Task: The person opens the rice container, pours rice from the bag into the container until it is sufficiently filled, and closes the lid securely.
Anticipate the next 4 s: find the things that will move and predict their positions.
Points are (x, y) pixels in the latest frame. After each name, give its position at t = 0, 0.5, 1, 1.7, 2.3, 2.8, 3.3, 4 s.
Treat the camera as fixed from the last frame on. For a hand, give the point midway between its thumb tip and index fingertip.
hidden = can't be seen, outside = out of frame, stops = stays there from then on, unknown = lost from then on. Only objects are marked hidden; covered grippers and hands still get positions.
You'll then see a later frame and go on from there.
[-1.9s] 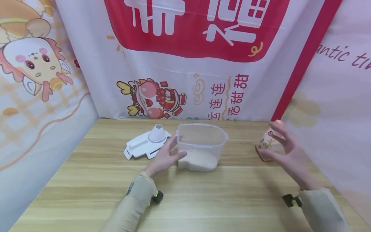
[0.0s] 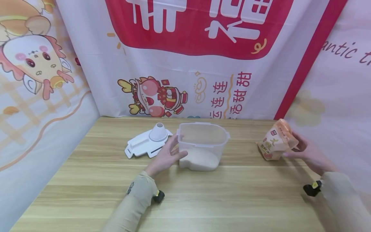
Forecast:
right hand: (283, 141) (274, 144) (272, 143) (272, 143) (272, 142) (273, 142) (272, 142) (269, 143)

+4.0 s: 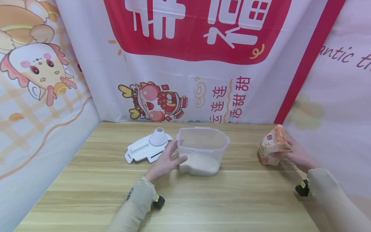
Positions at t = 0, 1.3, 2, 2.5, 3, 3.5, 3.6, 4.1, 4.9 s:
orange and white rice bag: (274, 146) (268, 147) (263, 147) (256, 141) (248, 133) (239, 130) (237, 129) (231, 128) (220, 128)
right hand: (268, 147) (263, 148) (258, 145) (251, 140) (242, 131) (232, 129) (230, 128) (226, 128) (217, 128)

